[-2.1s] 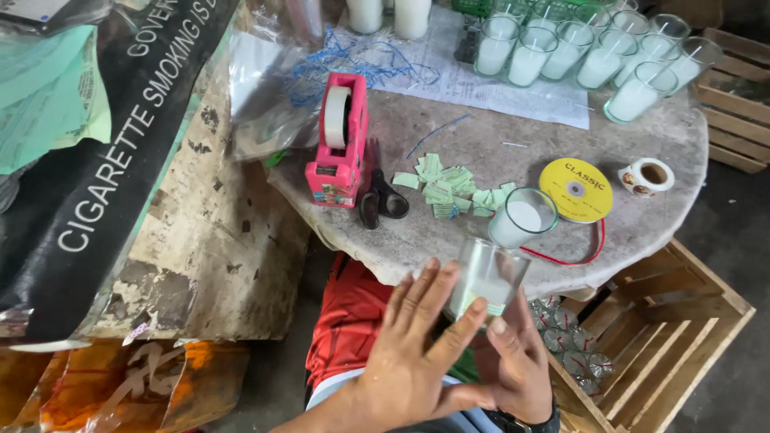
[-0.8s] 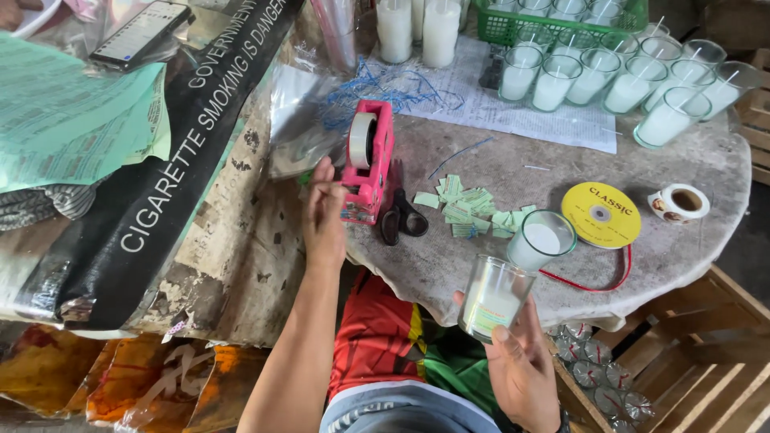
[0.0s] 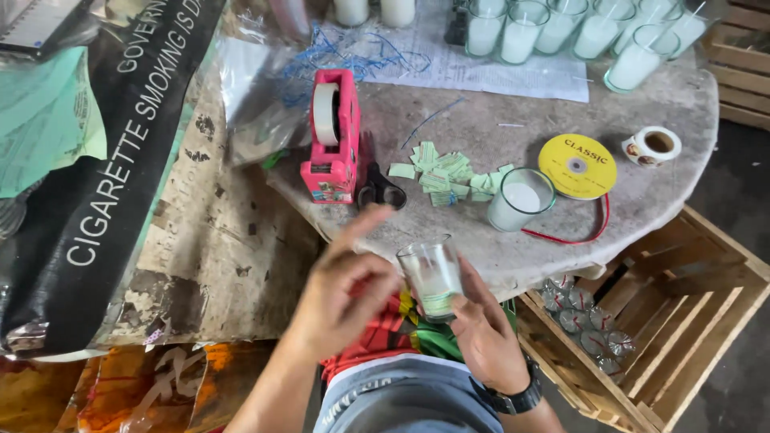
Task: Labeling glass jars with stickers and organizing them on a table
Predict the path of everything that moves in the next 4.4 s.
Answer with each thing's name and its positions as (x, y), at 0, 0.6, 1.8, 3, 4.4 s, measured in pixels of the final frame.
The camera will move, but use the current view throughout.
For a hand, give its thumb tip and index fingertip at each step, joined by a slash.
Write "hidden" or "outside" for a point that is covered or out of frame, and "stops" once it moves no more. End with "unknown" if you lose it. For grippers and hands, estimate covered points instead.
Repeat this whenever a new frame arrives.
glass jar with white candle: (433, 279) (442, 272) (437, 287) (439, 198) (430, 198)
roll of round stickers: (652, 146) (652, 146) (652, 146) (655, 142) (568, 279)
left hand: (390, 275)/(393, 284) (451, 306)/(452, 302) (451, 313)/(451, 267) (455, 217)/(435, 156) (543, 295)/(538, 288)
right hand: (457, 298)/(454, 254) (464, 312)/(460, 260) (441, 319)/(451, 263) (649, 162)/(666, 133) (540, 313)/(575, 297)

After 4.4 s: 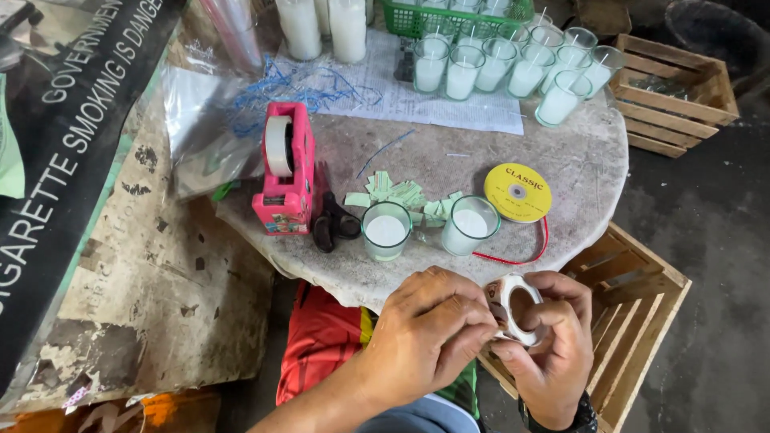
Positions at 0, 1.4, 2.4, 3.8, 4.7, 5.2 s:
glass jar with white candle: (386, 231) (386, 231) (386, 231) (411, 279) (417, 302) (472, 132)
roll of round stickers: (515, 309) (520, 206) stops
small round picture sticker: hidden hidden (363, 294) (406, 285) (415, 319) (448, 170)
left hand: (494, 326)/(489, 319) (417, 305)/(419, 303) (352, 296)/(352, 299) (398, 282)/(394, 283) (405, 312)/(376, 307) (378, 289)/(375, 302)
right hand: (493, 340)/(524, 322) (482, 326)/(439, 334) (409, 278)/(430, 232) (430, 280)/(423, 232) (416, 323)/(422, 246) (466, 149)/(475, 98)

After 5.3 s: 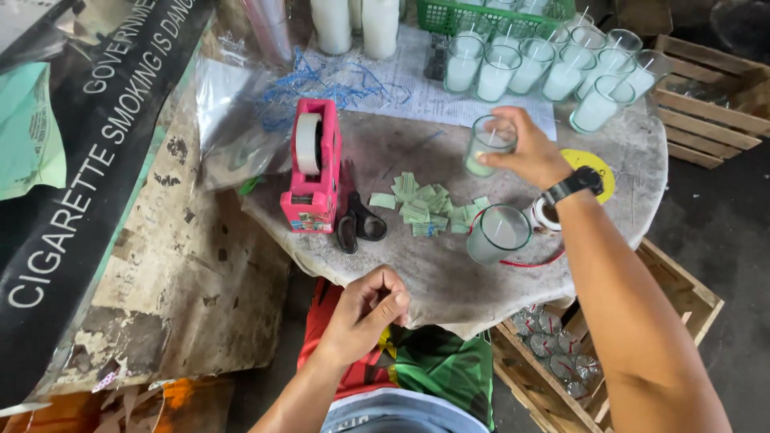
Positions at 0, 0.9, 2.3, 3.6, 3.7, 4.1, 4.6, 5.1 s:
glass jar with white candle: (498, 235) (498, 235) (498, 235) (448, 304) (449, 304) (448, 304) (445, 308) (447, 310)
left hand: (406, 295)/(399, 303) (391, 292)/(392, 286) (405, 214)/(399, 203) (442, 328)/(416, 319) (440, 326)/(418, 321) (443, 322)/(418, 323) (441, 328)/(415, 329) (443, 331)/(417, 331)
right hand: (482, 162)/(493, 116) (546, 285)/(552, 259) (479, 256)/(528, 215) (458, 335)/(461, 271) (449, 332)/(459, 275) (450, 332)/(462, 275) (450, 339)/(457, 279) (450, 342)/(456, 274)

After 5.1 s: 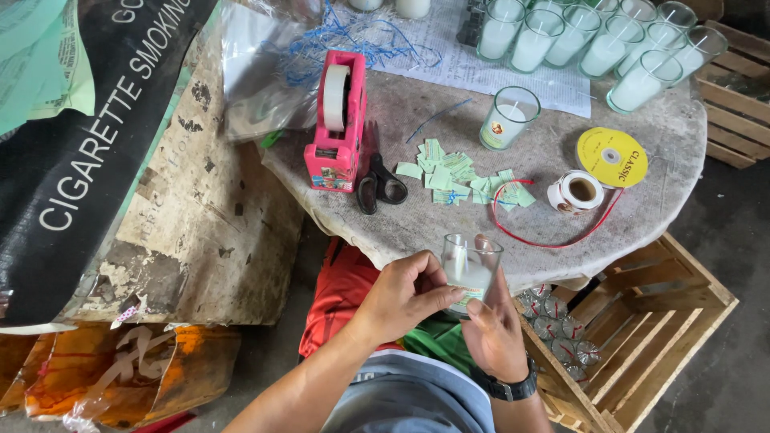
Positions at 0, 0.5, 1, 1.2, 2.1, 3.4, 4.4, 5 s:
glass jar with white candle: (469, 272) (473, 274) (478, 272) (483, 269) (471, 275) (493, 280) (492, 276) (494, 270)
small green paper label: (470, 293) (468, 292) (471, 292) (474, 289) (464, 296) (492, 296) (488, 294) (490, 286)
left hand: (462, 293)/(436, 292) (324, 138)/(318, 150) (307, 146)/(312, 156) (317, 160)/(318, 172) (442, 309)/(430, 305) (481, 359)/(454, 263) (331, 141)/(320, 146) (320, 157)/(319, 169)
right hand: (470, 303)/(479, 240) (475, 302)/(485, 241) (482, 298)/(493, 239) (485, 293)/(493, 237) (470, 300)/(481, 240) (508, 303)/(495, 251) (501, 308)/(504, 248) (501, 299)/(502, 243)

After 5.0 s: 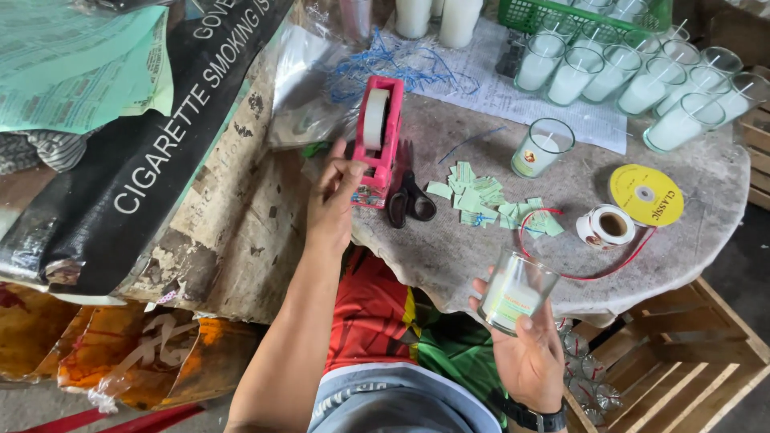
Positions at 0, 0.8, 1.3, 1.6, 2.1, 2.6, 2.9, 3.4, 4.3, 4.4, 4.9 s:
glass jar with white candle: (516, 292) (504, 291) (486, 297) (481, 306) (482, 306) (489, 304) (481, 299) (485, 304) (484, 305) (478, 311) (496, 231)
small green paper label: (511, 308) (499, 307) (482, 314) (473, 323) hidden hidden hidden hidden hidden hidden hidden
left hand: (356, 169)/(355, 180) (360, 182)/(358, 187) (464, 285)/(464, 292) (497, 305)/(500, 317) (492, 312)/(501, 317) (489, 312)/(496, 316) (482, 312)/(493, 314) (476, 315)/(492, 301) (500, 306)/(496, 251) (482, 334)/(493, 265) (490, 263)/(520, 215)
right hand: (521, 322)/(525, 267) (509, 318)/(509, 265) (497, 317)/(487, 269) (494, 315)/(486, 277) (497, 333)/(493, 282) (499, 342)/(492, 270) (480, 324)/(487, 270) (481, 324)/(493, 269) (493, 332)/(487, 272) (497, 322)/(487, 277) (640, 275)/(644, 257)

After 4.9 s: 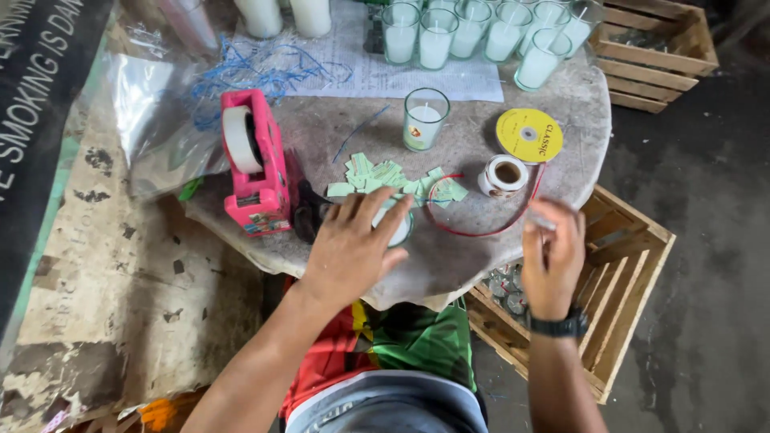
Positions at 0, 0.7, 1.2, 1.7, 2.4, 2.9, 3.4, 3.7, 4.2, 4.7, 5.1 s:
glass jar with white candle: (392, 223) (380, 219) (380, 219) (380, 219) (380, 219) (380, 219) (380, 221) (400, 248) (401, 266) (402, 264) (403, 270)
roll of round stickers: (503, 177) (485, 230) (488, 250) (511, 191) (490, 192) stops
small round picture sticker: hidden hidden hidden (415, 265) (412, 341) (410, 302) (350, 283) (359, 274) (401, 266) (404, 264) (407, 273)
left hand: (401, 253)/(409, 199) (481, 250)/(479, 231) (482, 275)/(474, 267) (396, 256)/(408, 249) (417, 321)/(405, 260) (392, 306)/(391, 292) (337, 289)/(337, 290) (344, 278)/(345, 286) (388, 268)/(387, 278) (393, 269)/(389, 278) (402, 269)/(372, 280)
right hand: (533, 219)/(533, 201) (493, 258)/(490, 245) (481, 271)/(497, 264) (496, 198)/(519, 201) (425, 338)/(420, 351) (426, 305)/(420, 311) (382, 259)/(398, 190) (406, 257)/(405, 214) (431, 252)/(406, 218) (414, 266)/(411, 223) (415, 278)/(416, 224)

